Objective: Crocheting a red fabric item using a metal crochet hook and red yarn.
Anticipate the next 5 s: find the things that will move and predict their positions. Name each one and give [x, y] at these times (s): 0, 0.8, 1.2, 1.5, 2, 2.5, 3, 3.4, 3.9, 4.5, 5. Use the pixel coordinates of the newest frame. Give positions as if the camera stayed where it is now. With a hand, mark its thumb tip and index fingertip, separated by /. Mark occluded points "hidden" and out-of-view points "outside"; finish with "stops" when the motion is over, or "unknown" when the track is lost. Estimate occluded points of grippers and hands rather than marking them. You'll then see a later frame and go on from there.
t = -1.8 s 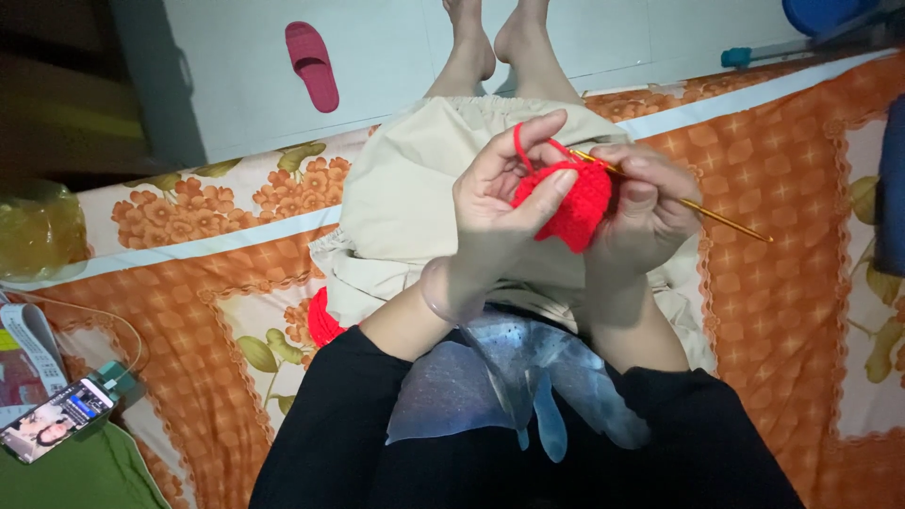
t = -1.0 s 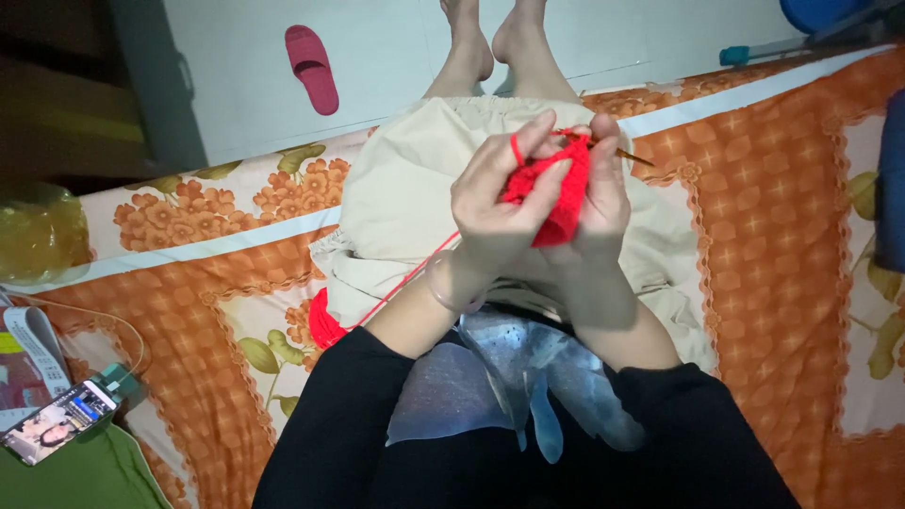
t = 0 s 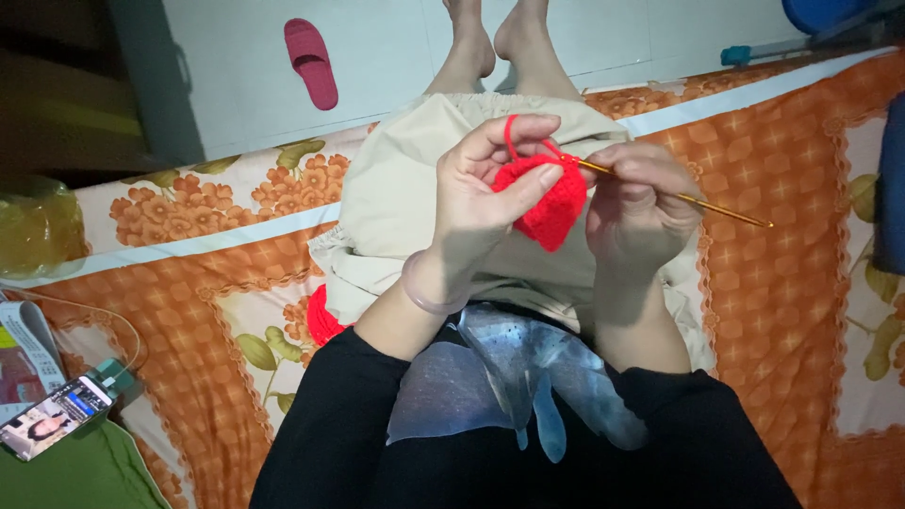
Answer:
gold metal crochet hook: [665, 192] [687, 167] [649, 252] [669, 305] [608, 219] [611, 207] [607, 236] [627, 252] [656, 293] [589, 320] [616, 300]
red crocheted fabric piece: [546, 199] [530, 217] [572, 259] [589, 294] [545, 264] [546, 261] [537, 286] [542, 297] [542, 300] [535, 270] [531, 280]
left hand: [559, 171]/[545, 118] [554, 190]/[579, 142] [595, 243]/[597, 200] [610, 277]/[616, 239] [532, 236]/[526, 203] [455, 255]/[458, 233] [519, 256]/[474, 172] [524, 258]/[473, 170] [527, 257]/[476, 183] [531, 239]/[460, 170] [524, 241]/[469, 160]
right hand: [638, 180]/[624, 166] [659, 176]/[627, 177] [642, 246]/[629, 244] [641, 293]/[638, 279] [582, 215]/[577, 212] [588, 205]/[580, 201] [575, 231]/[572, 225] [587, 246]/[585, 239] [582, 268]/[580, 268] [547, 269]/[550, 260] [569, 276]/[568, 260]

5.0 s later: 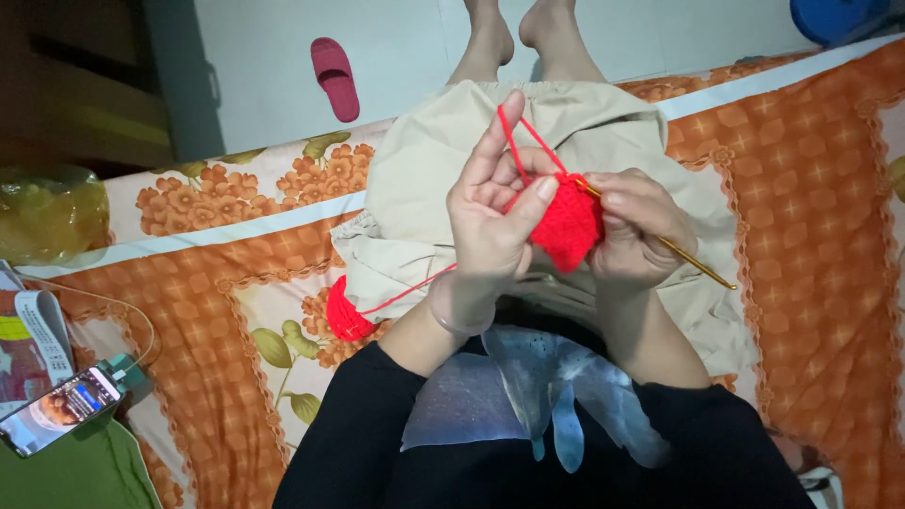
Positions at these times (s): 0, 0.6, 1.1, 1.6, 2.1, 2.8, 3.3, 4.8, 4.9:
gold metal crochet hook: [652, 233] [640, 199] [637, 187] [624, 188] [653, 207] [658, 173] [646, 195] [689, 223] [692, 219]
red crocheted fabric piece: [563, 221] [567, 223] [571, 215] [558, 217] [548, 221] [538, 223] [564, 216] stops
left hand: [556, 179]/[501, 102] [567, 190]/[509, 123] [566, 187]/[570, 170] [548, 177]/[505, 107] [557, 191]/[528, 113] [559, 203]/[556, 129] [575, 189]/[528, 119] [560, 189]/[527, 132] [565, 188]/[534, 131]
right hand: [603, 211]/[600, 199] [610, 185]/[599, 177] [605, 171]/[603, 155] [601, 181]/[596, 163] [608, 195]/[603, 183] [637, 175]/[623, 181] [611, 183]/[598, 181] [630, 199]/[614, 195] [639, 201]/[619, 194]

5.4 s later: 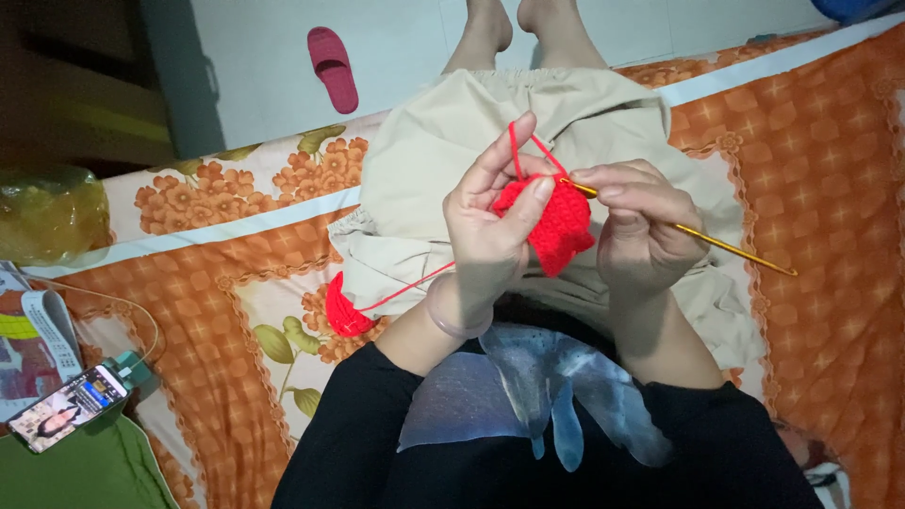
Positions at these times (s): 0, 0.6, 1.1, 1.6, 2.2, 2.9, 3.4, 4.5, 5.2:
gold metal crochet hook: [679, 226] [678, 231] [655, 196] [664, 198] [657, 170] [677, 213] [691, 218] [693, 193] [694, 214]
red crocheted fabric piece: [553, 221] [552, 223] [560, 225] [573, 219] [574, 220] [563, 224] stops
left hand: [551, 182]/[519, 122] [555, 191]/[517, 128] [564, 191]/[537, 124] [571, 196]/[529, 133] [563, 186]/[537, 125] [565, 192]/[529, 137] [563, 191]/[529, 134] [560, 194]/[528, 139] [556, 194]/[525, 141]
right hand: [622, 206]/[604, 198] [625, 211]/[603, 202] [650, 194]/[622, 194] [628, 190]/[608, 191] [642, 164]/[620, 166] [623, 200]/[607, 193] [628, 193]/[615, 189] [653, 186]/[633, 185] [628, 198]/[615, 194]

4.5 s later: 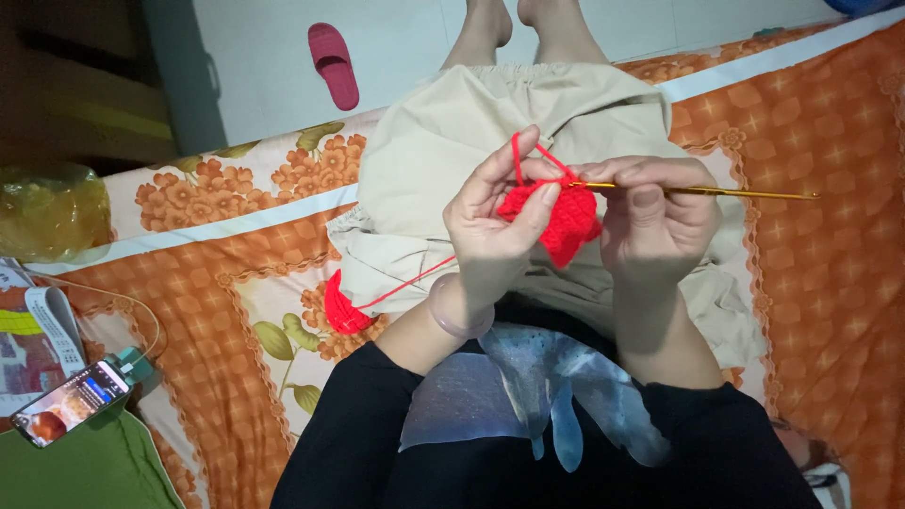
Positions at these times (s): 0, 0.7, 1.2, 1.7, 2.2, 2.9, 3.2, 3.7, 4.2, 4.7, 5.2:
gold metal crochet hook: [692, 191] [692, 212] [686, 213] [689, 214] [649, 237] [640, 237] [655, 236] [665, 200] [656, 183] [662, 173] [677, 192]
red crocheted fabric piece: [560, 221] [557, 221] [560, 221] [560, 221] [565, 220] [550, 212] [546, 210] [542, 212] [575, 212] [584, 217] [583, 217]
left hand: [556, 191]/[524, 135] [553, 191]/[521, 138] [564, 192]/[532, 137] [565, 192]/[538, 133] [566, 190]/[529, 129] [564, 173]/[535, 130] [558, 171]/[525, 115] [560, 177]/[532, 114] [578, 189]/[542, 131] [586, 194]/[557, 147] [580, 205]/[551, 152]
right hand: [651, 184]/[631, 182] [625, 196]/[613, 191] [628, 200]/[613, 195] [622, 201]/[609, 196] [605, 221]/[601, 201] [584, 201]/[577, 187] [604, 200]/[590, 192] [649, 186]/[619, 186] [625, 175]/[610, 164] [651, 168]/[626, 159] [642, 183]/[622, 171]

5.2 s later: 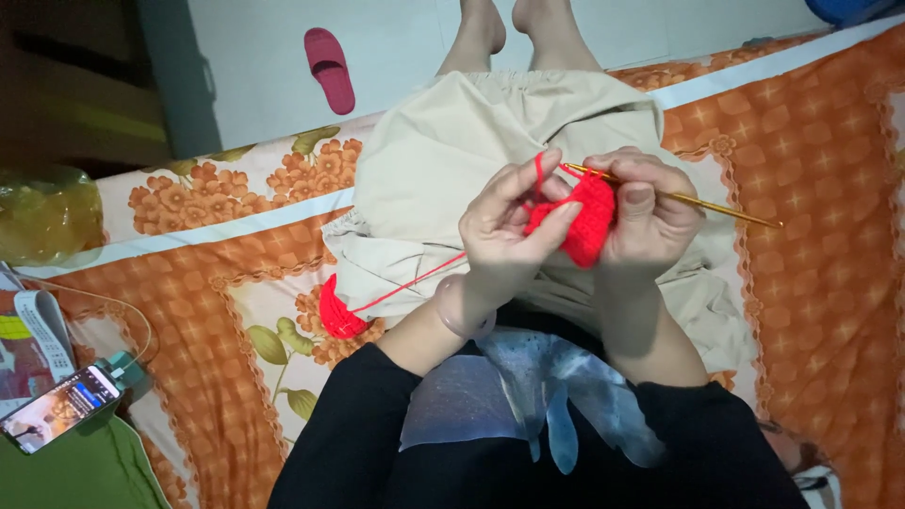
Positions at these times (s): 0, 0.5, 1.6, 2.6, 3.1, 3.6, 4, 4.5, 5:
gold metal crochet hook: [672, 194] [649, 211] [641, 198] [641, 166] [634, 186] [642, 162] [636, 163] [649, 176] [649, 176]
red crocheted fabric piece: [580, 218] [561, 212] [543, 209] [538, 219] [554, 214] [571, 223] [571, 229] [562, 224] [542, 225]
left hand: [577, 206]/[548, 154] [565, 187]/[542, 146] [552, 181]/[528, 131] [560, 199]/[557, 148] [572, 193]/[557, 141] [560, 200]/[556, 152] [554, 207]/[559, 157] [564, 205]/[559, 157] [556, 203]/[559, 163]
right hand: [638, 184]/[618, 173] [603, 183]/[601, 169] [596, 185]/[591, 168] [631, 169]/[610, 171] [587, 180]/[577, 173] [629, 164]/[609, 163] [628, 166]/[606, 167] [633, 173]/[610, 174] [628, 176]/[605, 177]

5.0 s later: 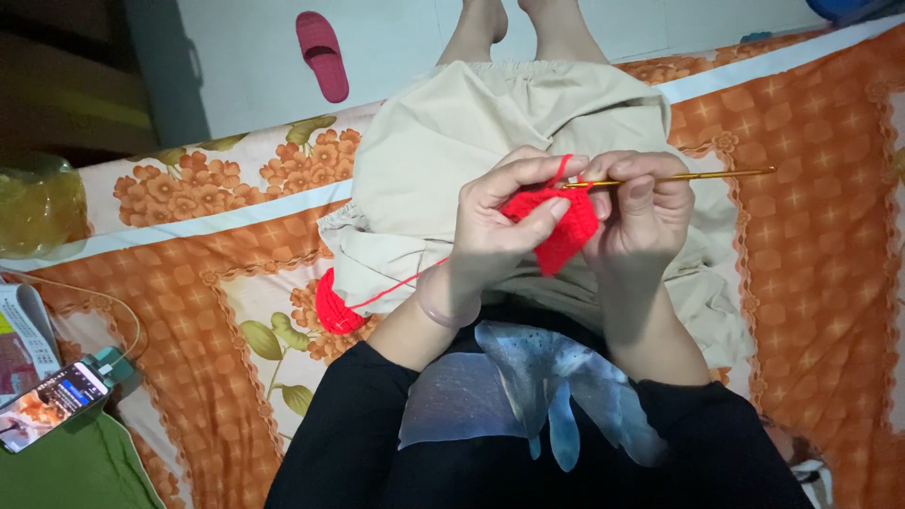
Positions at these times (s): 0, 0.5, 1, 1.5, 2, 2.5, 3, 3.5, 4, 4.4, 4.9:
gold metal crochet hook: [666, 177] [665, 177] [670, 175] [660, 157] [716, 152] [729, 170] [672, 175] [666, 195] [652, 208] [657, 200] [660, 198]
red crocheted fabric piece: [557, 226] [551, 223] [553, 212] [571, 219] [564, 161] [586, 204] [548, 217] [535, 226] [527, 233] stops
left hand: [571, 203]/[576, 162] [562, 199]/[569, 154] [550, 197]/[568, 156] [546, 191]/[560, 160] [604, 233]/[576, 146] [576, 191]/[590, 161] [541, 201]/[553, 187] [538, 209]/[546, 192] [531, 209]/[540, 215] [530, 209]/[536, 232] [544, 229]/[564, 160]
right hand: [645, 176]/[620, 177] [639, 173]/[611, 173] [653, 170]/[625, 169] [653, 157]/[629, 157] [698, 143]/[673, 128] [690, 158]/[658, 148] [637, 174]/[612, 172] [623, 188]/[602, 180] [606, 201]/[585, 192] [618, 203]/[581, 194] [617, 197]/[584, 193]

